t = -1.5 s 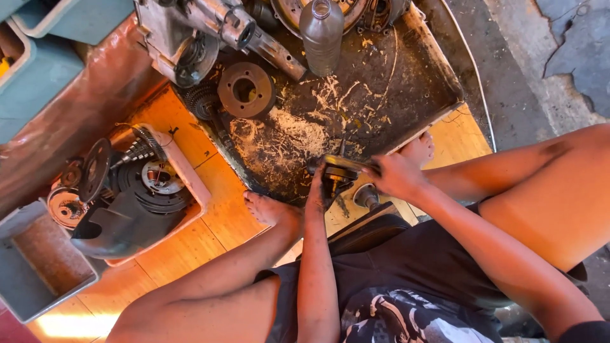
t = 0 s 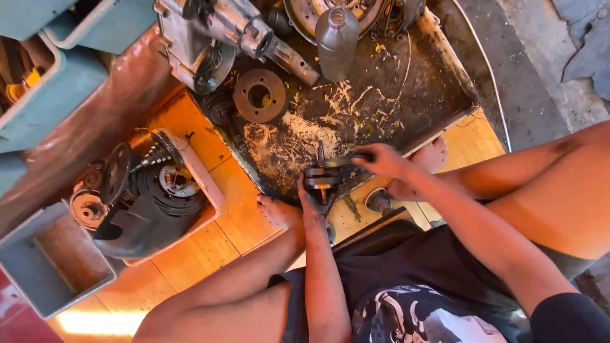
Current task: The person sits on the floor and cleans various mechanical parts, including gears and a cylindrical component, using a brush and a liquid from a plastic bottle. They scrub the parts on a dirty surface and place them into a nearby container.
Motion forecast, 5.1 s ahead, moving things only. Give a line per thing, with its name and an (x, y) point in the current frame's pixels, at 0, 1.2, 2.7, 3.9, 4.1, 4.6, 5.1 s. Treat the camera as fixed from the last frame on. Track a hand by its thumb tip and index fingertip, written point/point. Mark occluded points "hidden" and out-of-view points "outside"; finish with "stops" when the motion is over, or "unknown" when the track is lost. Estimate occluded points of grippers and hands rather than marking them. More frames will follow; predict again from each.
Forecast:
dark metal crankshaft: (322, 178) (357, 174) (274, 168) (272, 174) stops
long-handled wire brush: (349, 159) (415, 150) (406, 133) (409, 135) (411, 134) (408, 132) (366, 141)
round metal cylinder with centre bore: (259, 95) (259, 95) (259, 95) (282, 102) (308, 123) (337, 149) (327, 153)
left hand: (303, 173)/(319, 169) (346, 155)/(341, 162) (272, 186)/(266, 150) (295, 129)/(273, 81) (320, 151)/(305, 104) (345, 177)/(336, 129) (348, 166)/(307, 136)
right hand: (350, 167)/(355, 159) (416, 152)/(425, 150) (398, 132)/(413, 133) (404, 137)/(409, 129) (406, 134)/(411, 127) (405, 139)/(411, 127) (377, 152)/(372, 134)

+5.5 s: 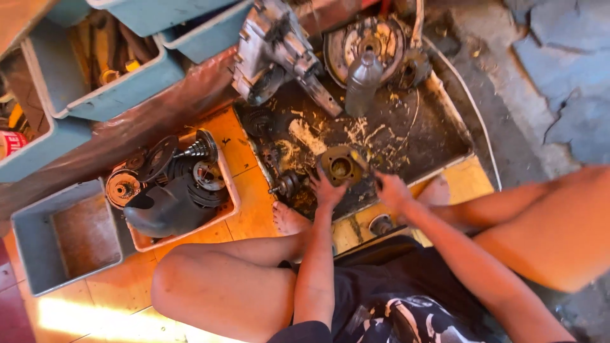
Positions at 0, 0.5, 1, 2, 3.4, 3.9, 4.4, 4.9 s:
long-handled wire brush: (368, 170) (352, 152) (348, 147) (364, 169) (361, 166) (356, 175) (360, 167) (390, 154)
left hand: (352, 177)/(316, 163) (315, 161)/(312, 164) (320, 157)/(315, 168) (315, 168)/(314, 178) (314, 173)/(311, 179) (313, 175)/(310, 179) (314, 177)/(312, 180) (319, 167)/(315, 178)
right hand: (372, 186)/(370, 182) (357, 167)/(354, 160) (355, 166)/(349, 150) (364, 180)/(369, 197) (357, 173)/(362, 192) (352, 180)/(360, 199) (353, 166)/(369, 185) (390, 167)/(397, 164)

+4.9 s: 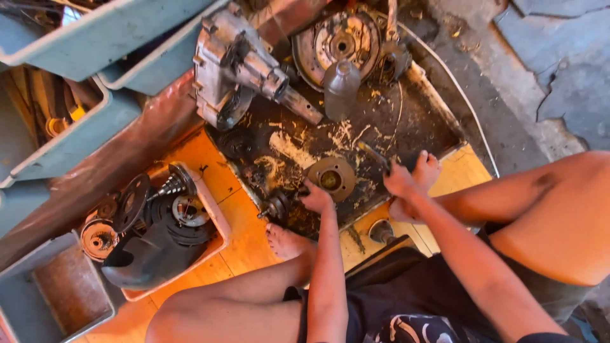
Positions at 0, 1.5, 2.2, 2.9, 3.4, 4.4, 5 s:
long-handled wire brush: (378, 158) (379, 183) stops
clear plastic bottle: (341, 89) (397, 140) (398, 139) (385, 136) (391, 142) (361, 140) (342, 82)
left hand: (306, 181)/(304, 191) (304, 178)/(306, 190) (304, 176)/(305, 189) (307, 170)/(310, 170) (313, 154)/(322, 161) (343, 170)/(321, 164) (350, 182)/(349, 164)
right hand: (380, 172)/(387, 165) (381, 165)/(359, 132) (379, 166)/(353, 135) (370, 167)/(342, 137) (370, 176)/(337, 149) (367, 160)/(357, 114) (329, 99)/(351, 63)

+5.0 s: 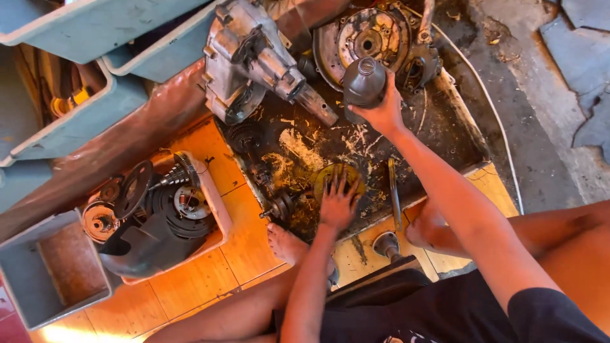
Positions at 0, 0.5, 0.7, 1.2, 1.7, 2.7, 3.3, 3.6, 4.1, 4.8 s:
long-handled wire brush: (394, 191) (394, 191) (393, 182) (348, 181) (360, 207) (342, 194) (347, 175) (339, 190) (327, 196) (343, 213)
left hand: (361, 193)/(361, 173) (366, 189)/(365, 174) (359, 195)/(354, 180) (321, 191)/(315, 186) (319, 191)/(315, 187) (316, 182)/(312, 174) (311, 187)/(304, 188) (309, 179)/(306, 183) (310, 183)/(307, 184) (307, 182)/(301, 184)
right hand: (348, 105)/(377, 68) (377, 186)/(406, 168) (385, 206)/(401, 183) (355, 195)/(349, 172) (368, 233)/(363, 205) (359, 209)/(343, 190) (366, 199)/(349, 180) (360, 204)/(343, 183) (347, 209)/(332, 185) (349, 218)/(362, 228)

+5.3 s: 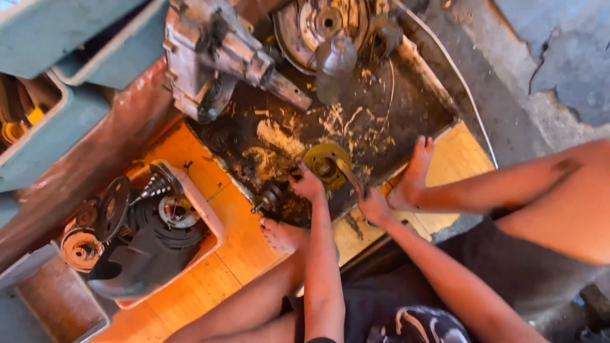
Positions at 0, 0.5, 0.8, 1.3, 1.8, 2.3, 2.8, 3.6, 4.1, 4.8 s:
long-handled wire brush: (351, 178) (347, 149) (340, 156) (348, 176) (338, 174) (330, 171) (325, 174) (326, 171) stops
left hand: (299, 157)/(289, 172) (302, 155)/(291, 174) (297, 161)/(294, 171) (292, 160)/(293, 170) (293, 158)/(293, 170) (295, 158)/(290, 167) (297, 164)/(290, 170) (297, 160)/(288, 170) (300, 159)/(286, 177) (302, 170)/(294, 195)
right hand: (351, 180)/(357, 193) (353, 164)/(360, 183) (343, 169)/(353, 189) (363, 188)/(369, 184) (338, 172)/(332, 166) (334, 175)/(336, 172) (324, 172)/(330, 162) (325, 166)/(333, 159) (325, 162)/(329, 166) (319, 164)/(327, 163)

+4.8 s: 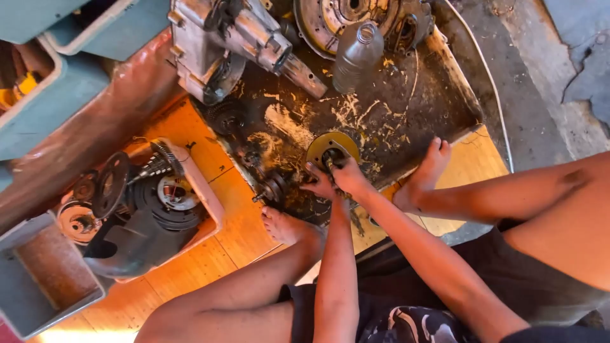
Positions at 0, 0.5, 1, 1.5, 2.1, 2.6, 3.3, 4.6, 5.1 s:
left hand: (309, 165)/(299, 188) (311, 168)/(297, 186) (318, 185)/(302, 194) (310, 144)/(308, 140) (305, 151)/(307, 147) (304, 155)/(305, 157) (311, 172)/(296, 175) (302, 148)/(306, 146) (301, 151)/(307, 152)
right hand: (328, 161)/(336, 159) (331, 161)/(331, 164) (322, 166)/(326, 160) (327, 158)/(329, 156) (322, 161)/(327, 160) (322, 159)/(324, 161) (325, 159)/(330, 155) (323, 156)/(328, 153) (321, 158)/(321, 157)

